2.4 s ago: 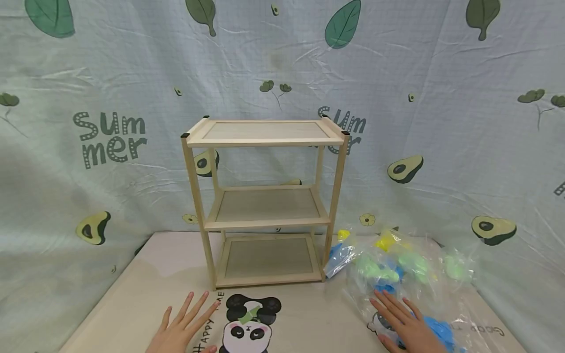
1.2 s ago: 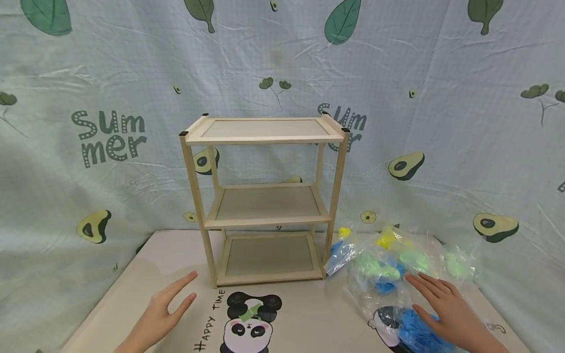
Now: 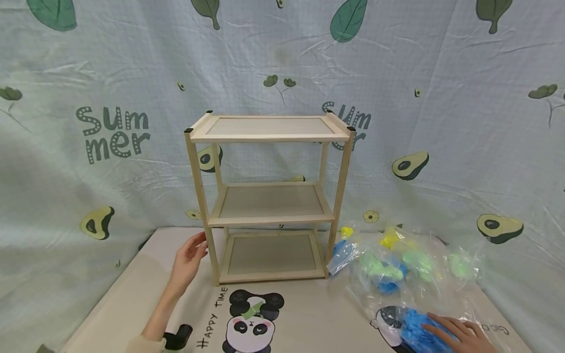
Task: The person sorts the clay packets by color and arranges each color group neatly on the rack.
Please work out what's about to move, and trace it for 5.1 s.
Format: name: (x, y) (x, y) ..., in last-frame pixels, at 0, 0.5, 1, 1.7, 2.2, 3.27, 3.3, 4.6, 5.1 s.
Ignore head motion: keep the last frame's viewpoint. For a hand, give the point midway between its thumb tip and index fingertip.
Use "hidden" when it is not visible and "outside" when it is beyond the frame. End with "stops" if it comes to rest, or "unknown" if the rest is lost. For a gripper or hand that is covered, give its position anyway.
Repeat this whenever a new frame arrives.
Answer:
blue clay packet in clear bag: (425, 331) (425, 331) (423, 329) (422, 329) (427, 318) (412, 229) (412, 224) (337, 122) (324, 124)
right hand: (419, 347) (413, 344) (410, 342) (412, 344) (415, 327) (404, 237) (404, 233) (334, 128) (322, 123)

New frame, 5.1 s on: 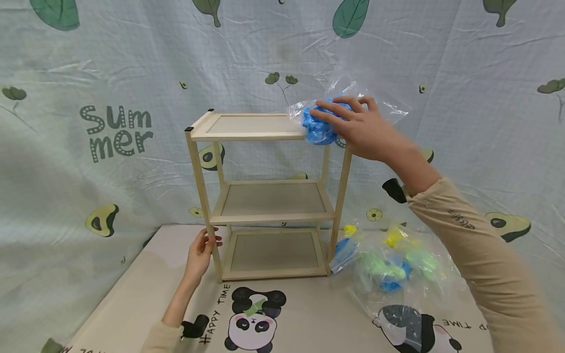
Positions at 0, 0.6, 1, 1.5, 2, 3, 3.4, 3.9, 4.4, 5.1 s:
blue clay packet in clear bag: (325, 122) (322, 122) (319, 120) (315, 120) (300, 120) (241, 120) (231, 119) stops
right hand: (323, 121) (311, 139) (310, 133) (316, 132) (302, 134) (238, 137) (228, 140) (254, 153) (286, 174) (328, 217)

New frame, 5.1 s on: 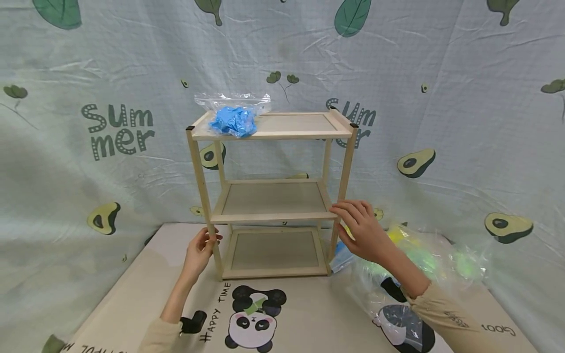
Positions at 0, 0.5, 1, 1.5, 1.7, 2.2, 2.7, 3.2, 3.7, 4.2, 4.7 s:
blue clay packet in clear bag: (342, 256) (342, 256) (342, 256) (342, 256) (342, 256) (341, 256) (341, 257) (344, 259) (347, 257) (354, 250) (372, 229)
right hand: (329, 216) (347, 238) (346, 241) (340, 244) (338, 247) (339, 250) (342, 253) (341, 256) (346, 255) (353, 249) (368, 230)

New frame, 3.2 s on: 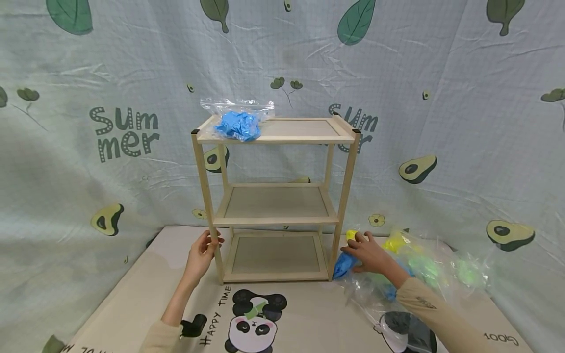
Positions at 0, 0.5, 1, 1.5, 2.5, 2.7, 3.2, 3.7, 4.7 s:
blue clay packet in clear bag: (345, 264) (349, 262) (356, 255) (374, 234) (411, 140) (410, 119) (396, 85) (349, 100) (329, 132)
right hand: (343, 261) (347, 260) (355, 255) (370, 236) (405, 142) (404, 120) (388, 84) (342, 101) (338, 150)

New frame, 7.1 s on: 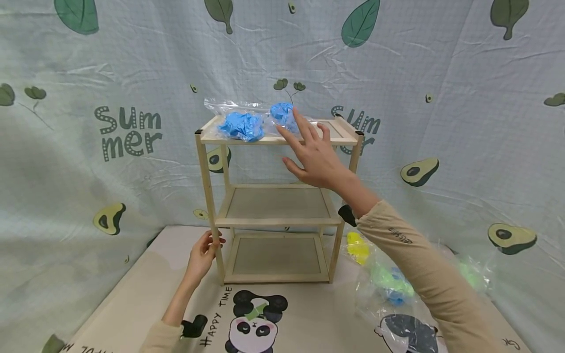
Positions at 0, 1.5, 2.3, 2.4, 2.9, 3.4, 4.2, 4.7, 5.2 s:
blue clay packet in clear bag: (398, 286) (398, 286) (398, 286) (398, 286) (398, 286) (402, 289) (412, 299) (415, 294) (417, 282)
right hand: (277, 143) (398, 251) (406, 272) (406, 274) (399, 281) (407, 288) (408, 297) (409, 290) (412, 279)

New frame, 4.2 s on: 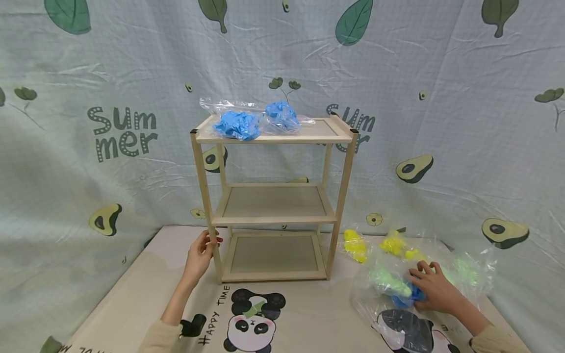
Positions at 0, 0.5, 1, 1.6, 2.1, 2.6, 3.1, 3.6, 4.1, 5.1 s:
blue clay packet in clear bag: (408, 293) (410, 288) (411, 277) (431, 255) (446, 233) (448, 208) (455, 164) (457, 117) (430, 87) (347, 107)
right hand: (405, 292) (405, 285) (408, 274) (429, 251) (444, 231) (451, 205) (464, 163) (464, 114) (435, 84) (343, 108)

